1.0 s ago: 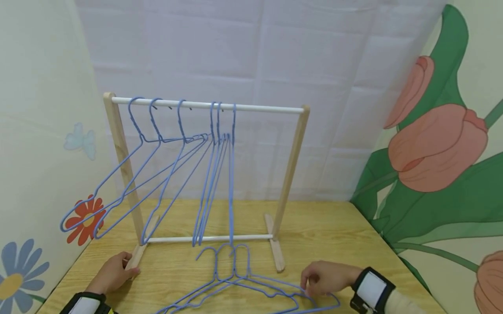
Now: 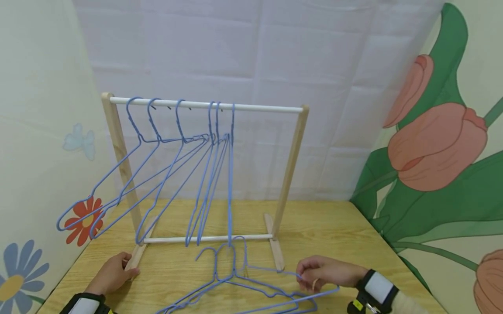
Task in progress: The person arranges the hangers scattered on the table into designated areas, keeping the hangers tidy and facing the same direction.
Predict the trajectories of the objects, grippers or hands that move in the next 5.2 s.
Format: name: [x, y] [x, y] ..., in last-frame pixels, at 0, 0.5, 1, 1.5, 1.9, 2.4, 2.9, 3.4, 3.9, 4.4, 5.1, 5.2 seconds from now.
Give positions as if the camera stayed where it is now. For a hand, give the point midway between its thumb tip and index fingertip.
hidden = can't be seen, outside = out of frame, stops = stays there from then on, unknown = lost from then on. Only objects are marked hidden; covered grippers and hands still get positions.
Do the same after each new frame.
blue wire hanger: [250, 286] [248, 281] [250, 280] [249, 280] [251, 279] [260, 256] [269, 237] [277, 218] [280, 194] [274, 173] [260, 165] [257, 165]
right hand: [311, 279] [311, 276] [314, 277] [316, 278] [318, 278] [323, 269] [326, 263] [324, 257] [322, 240] [306, 218] [283, 202] [279, 200]

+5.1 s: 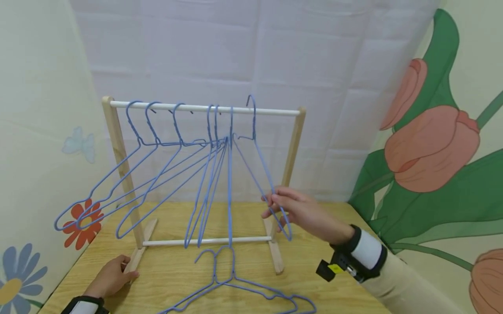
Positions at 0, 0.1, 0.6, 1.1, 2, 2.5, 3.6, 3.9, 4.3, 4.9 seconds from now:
blue wire hanger: [258, 167] [255, 167] [251, 170] [249, 174] [242, 177] stops
right hand: [281, 203] [277, 202] [268, 202] [267, 208] [274, 206] [275, 227] [287, 282] [295, 295] [300, 301] [303, 301]

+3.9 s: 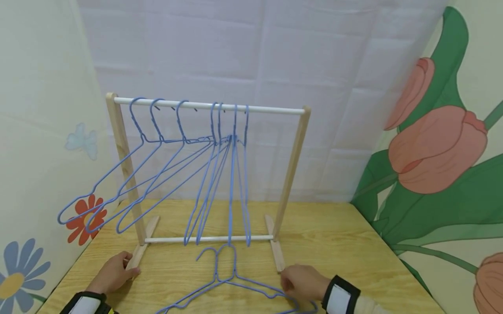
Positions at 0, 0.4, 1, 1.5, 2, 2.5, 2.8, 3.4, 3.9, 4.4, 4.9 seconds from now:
blue wire hanger: [235, 295] [235, 295] [238, 294] [238, 294] [239, 291] [235, 284] [232, 283] [234, 269] [233, 268] [239, 259] [254, 239]
right hand: [297, 295] [302, 300] [304, 300] [307, 311] [311, 306] [308, 303] [300, 296] [294, 278] [297, 281] [300, 274] [308, 260]

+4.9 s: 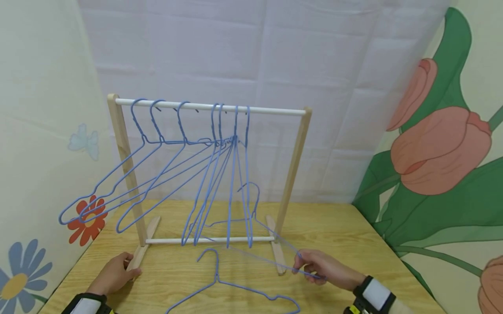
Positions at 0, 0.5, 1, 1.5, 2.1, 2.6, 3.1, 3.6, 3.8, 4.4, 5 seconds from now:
blue wire hanger: [255, 241] [276, 210] [285, 193] [287, 179] [284, 166] [274, 162] [268, 167] [267, 169] [266, 169] [264, 174] [264, 174]
right hand: [309, 262] [328, 238] [335, 227] [339, 217] [334, 204] [323, 199] [313, 202] [308, 203] [309, 201] [325, 198] [314, 220]

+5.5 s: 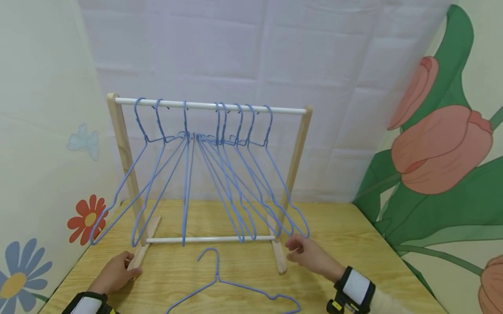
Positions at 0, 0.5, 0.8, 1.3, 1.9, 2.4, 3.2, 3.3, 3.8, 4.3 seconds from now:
right hand: [297, 253] [285, 281] [281, 291] [280, 298] [281, 300] [282, 303] [287, 307] [285, 307] [291, 306] [291, 309]

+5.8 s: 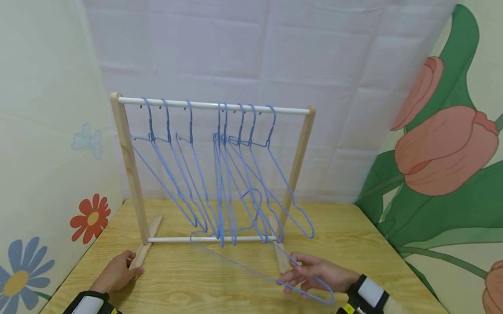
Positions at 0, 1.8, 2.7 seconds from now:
blue wire hanger: [256, 249] [302, 183] [294, 170]
right hand: [308, 271] [348, 217] [338, 202]

